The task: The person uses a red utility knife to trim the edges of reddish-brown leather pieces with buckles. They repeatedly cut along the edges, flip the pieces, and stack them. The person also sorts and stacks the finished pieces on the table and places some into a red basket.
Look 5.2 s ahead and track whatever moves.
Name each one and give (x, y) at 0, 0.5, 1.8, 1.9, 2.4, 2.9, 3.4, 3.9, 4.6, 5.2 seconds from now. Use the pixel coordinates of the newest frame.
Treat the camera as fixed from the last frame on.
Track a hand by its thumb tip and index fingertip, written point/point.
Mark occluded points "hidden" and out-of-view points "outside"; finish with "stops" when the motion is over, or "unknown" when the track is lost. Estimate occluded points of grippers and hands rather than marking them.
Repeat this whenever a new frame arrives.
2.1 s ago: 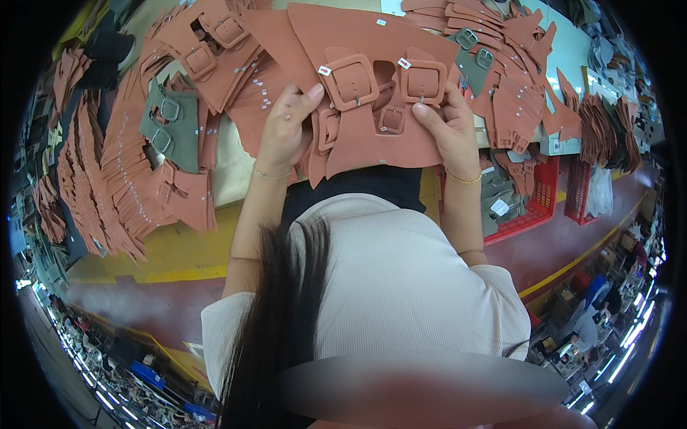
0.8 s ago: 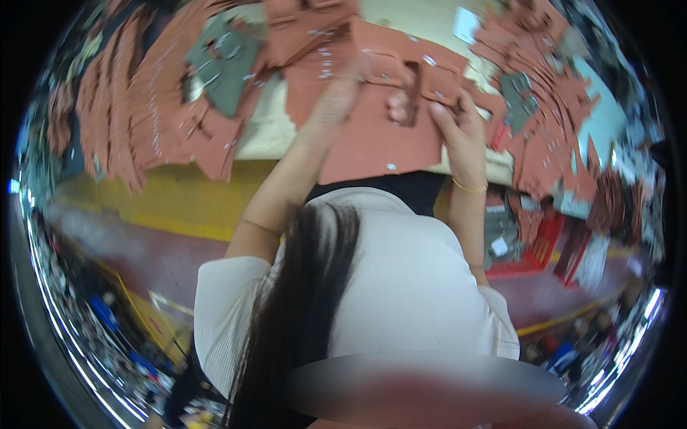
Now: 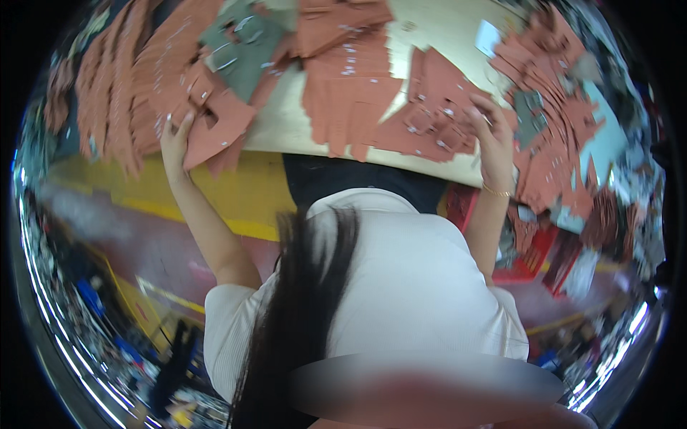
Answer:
reddish-brown leather piece with two buckles: (438, 110) (435, 113) (444, 117) (444, 117) (443, 117) (443, 116) (483, 138) (482, 137) (480, 136) (458, 126)
reddish-brown leather piece with two buckles: hidden (411, 84) (411, 84) (411, 84) (411, 84) (411, 84) (423, 107) (423, 107) (423, 107) (406, 88)
left hand: (188, 118)/(176, 113) (215, 85)/(210, 80) (407, 109)/(405, 109) (409, 110)/(407, 110) (408, 108)/(409, 111) (409, 108)/(410, 111) (402, 101)/(407, 106) (400, 96)/(408, 104) stops
right hand: (472, 111)/(471, 97) (467, 132)/(472, 128) (485, 124)/(470, 124) (485, 125)/(470, 124) (479, 125)/(468, 122) (473, 126)/(467, 122) (507, 142)/(507, 134) (506, 142)/(506, 133) (505, 142)/(505, 134) (499, 140)/(497, 123)

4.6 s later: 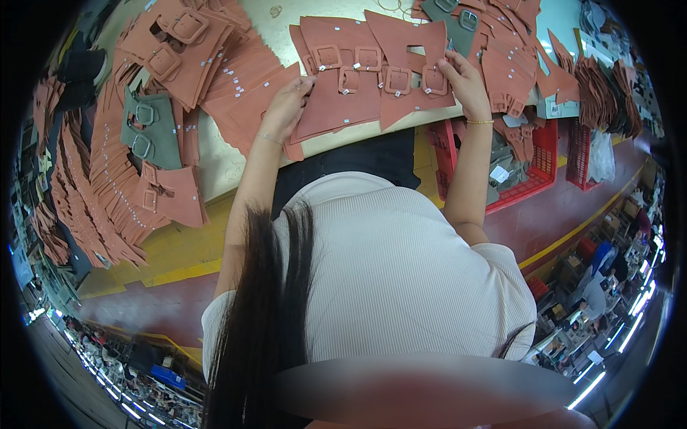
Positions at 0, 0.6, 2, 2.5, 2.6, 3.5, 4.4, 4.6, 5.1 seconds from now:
reddish-brown leather piece with two buckles: (413, 68) (371, 75) (349, 79) (349, 79) (350, 79) (166, 192) stops
reddish-brown leather piece with two buckles: (346, 71) (318, 63) (348, 69) (348, 70) (348, 70) (166, 198) hidden hidden hidden
reddish-brown leather piece with two buckles: hidden hidden hidden hidden hidden (369, 57) (369, 64) (368, 65) (414, 68)
left hand: (310, 81)/(321, 80) (306, 78)/(320, 81) (329, 79)/(332, 79) (324, 70)/(330, 78) (332, 75)/(330, 77) (149, 207)/(145, 200) (160, 195)/(127, 202) (142, 181)/(113, 189) (300, 83)/(299, 82)
right hand: (440, 61)/(438, 52) (416, 65)/(409, 48) (392, 91)/(389, 79) (393, 90)/(389, 78) (395, 90)/(391, 78) (398, 65)/(393, 52) (407, 70)/(410, 62) (403, 69)/(406, 63) (429, 68)/(435, 61)

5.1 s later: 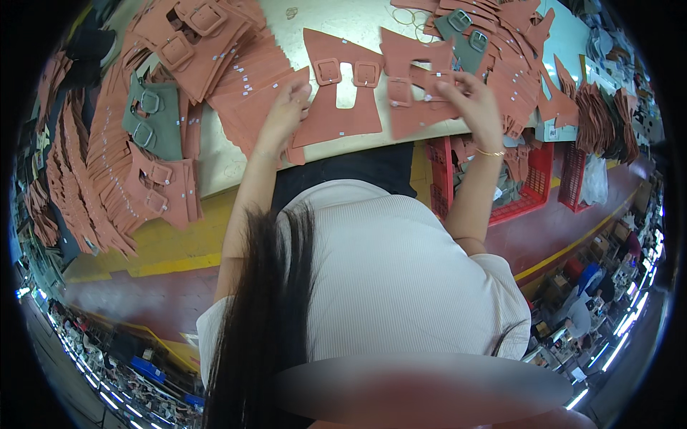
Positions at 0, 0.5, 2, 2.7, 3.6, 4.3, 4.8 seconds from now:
reddish-brown leather piece with two buckles: (421, 84) (363, 83) (161, 187) (152, 185) stops
reddish-brown leather piece with two buckles: (343, 88) (345, 68) (160, 193) hidden hidden hidden hidden
small white card: outside outside outside outside (357, 5) (360, 6) (367, 8)
left hand: (308, 88)/(306, 86) (311, 69)/(319, 79) (128, 165)/(100, 173) (389, 20)/outside (354, 28)/(346, 13) (352, 23)/outside (349, 25)/outside
right hand: (436, 85)/(442, 79) (397, 93)/(399, 77) (398, 90)/(404, 78) (415, 81)/(435, 66) outside outside outside

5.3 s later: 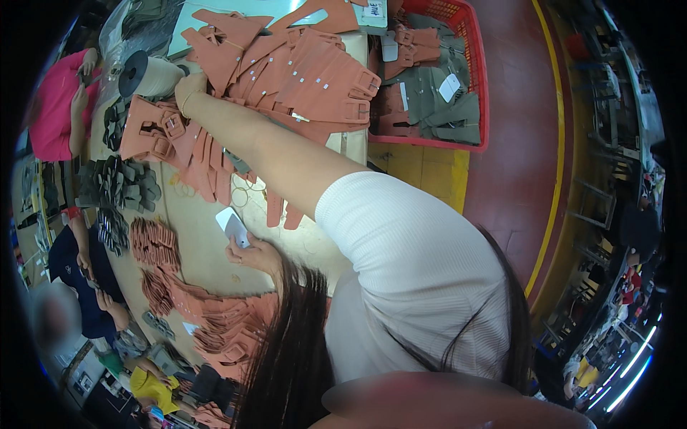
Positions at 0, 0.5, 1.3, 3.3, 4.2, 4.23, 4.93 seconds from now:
large spool of off-white thread: (152, 76) (168, 82) (165, 84) hidden hidden hidden hidden
left hand: (246, 234)/(231, 235) (253, 229)/(232, 231) (253, 223)/(231, 225) outside/(350, 419) (372, 382)/(366, 373) (378, 375)/(372, 367) (340, 292)/(342, 287)
right hand: (185, 96)/(185, 92) (175, 75)/(177, 68) (177, 74)/(181, 58) outside (317, 371)/(302, 381) (321, 369)/(307, 380) (352, 324)/(348, 328)

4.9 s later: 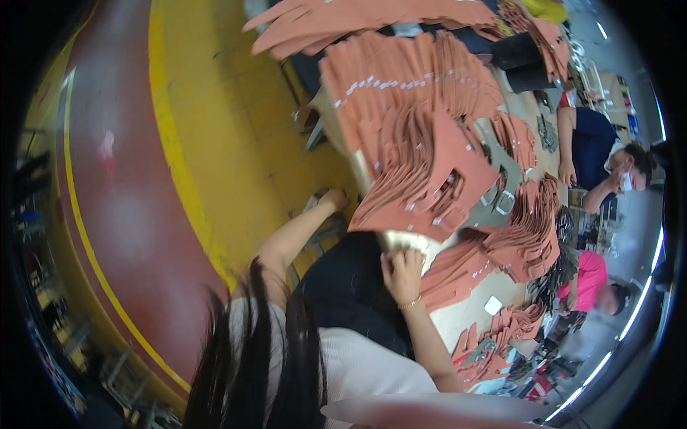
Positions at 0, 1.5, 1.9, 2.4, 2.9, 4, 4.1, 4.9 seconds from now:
open cardboard box with plastic bags: hidden hidden hidden (294, 196) (233, 215) (258, 176) (258, 177) (254, 183)
left hand: (348, 200)/(341, 197) (347, 170)/(338, 161) (349, 167)/(341, 154) (316, 175)/(309, 156) (213, 209)/(205, 202) (229, 200)/(225, 188) (229, 206)/(225, 193) (220, 216)/(203, 192)
right hand: (383, 258)/(391, 257) (372, 278)/(373, 269) (374, 266)/(378, 261) (381, 257)/(385, 253) (387, 252)/(391, 251) (334, 276)/(332, 266) (307, 270)/(303, 255) (291, 267)/(288, 246)

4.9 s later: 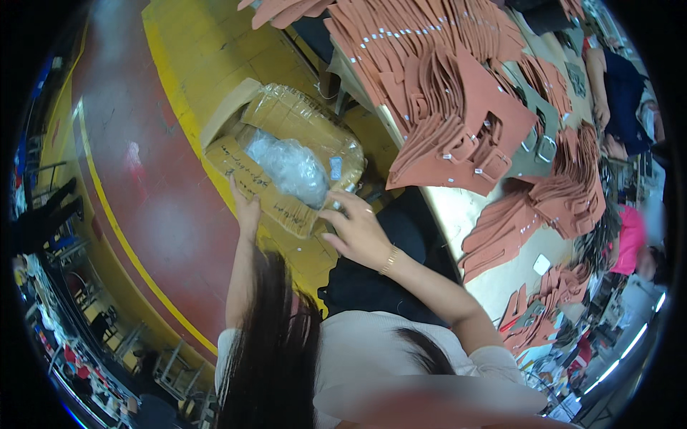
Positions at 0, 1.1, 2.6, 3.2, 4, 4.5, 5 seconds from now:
stack of reddish-brown buckled leather pieces: (462, 127) (461, 124) (449, 137) (358, 225) (299, 205) (268, 152) (271, 121)
open cardboard box with plastic bags: (284, 159) (281, 110) stops
left hand: (255, 196)/(234, 176) (389, 122)/(392, 132) (408, 119)/(396, 97) (286, 220)/(319, 203) (268, 210)/(279, 195) (252, 158)/(262, 151) (267, 127)/(270, 128)
right hand: (330, 236)/(325, 215) (480, 178)/(496, 174) (462, 189)/(496, 156) (418, 197)/(378, 175) (319, 136)/(320, 107) outside outside

